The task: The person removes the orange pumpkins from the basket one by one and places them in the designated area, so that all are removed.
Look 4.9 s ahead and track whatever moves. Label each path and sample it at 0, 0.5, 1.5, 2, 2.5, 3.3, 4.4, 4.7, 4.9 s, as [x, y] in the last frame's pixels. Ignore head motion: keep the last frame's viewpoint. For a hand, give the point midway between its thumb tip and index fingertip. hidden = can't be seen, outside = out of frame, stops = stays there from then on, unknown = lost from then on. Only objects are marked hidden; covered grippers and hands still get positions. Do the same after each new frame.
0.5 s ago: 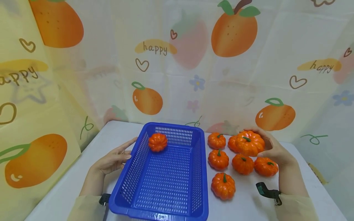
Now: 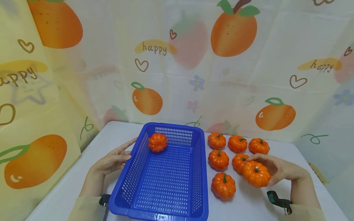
small orange pumpkin: [257, 174] [251, 186] [250, 189] stops
right hand: [253, 170] [249, 182] [248, 181] [251, 173] [241, 151] [197, 112] [160, 127] [157, 131] [155, 134]

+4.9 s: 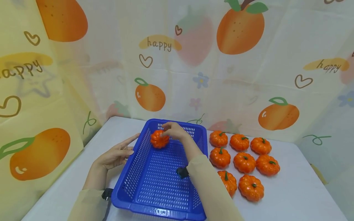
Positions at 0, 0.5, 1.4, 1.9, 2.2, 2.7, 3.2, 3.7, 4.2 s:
small orange pumpkin: [160, 139] [159, 141] [159, 127] [168, 110] [170, 106] [187, 93] [221, 102] [265, 114] [283, 145]
right hand: [158, 131] [158, 138] [159, 126] [169, 111] [171, 103] [188, 90] [223, 102] [266, 114] [285, 145]

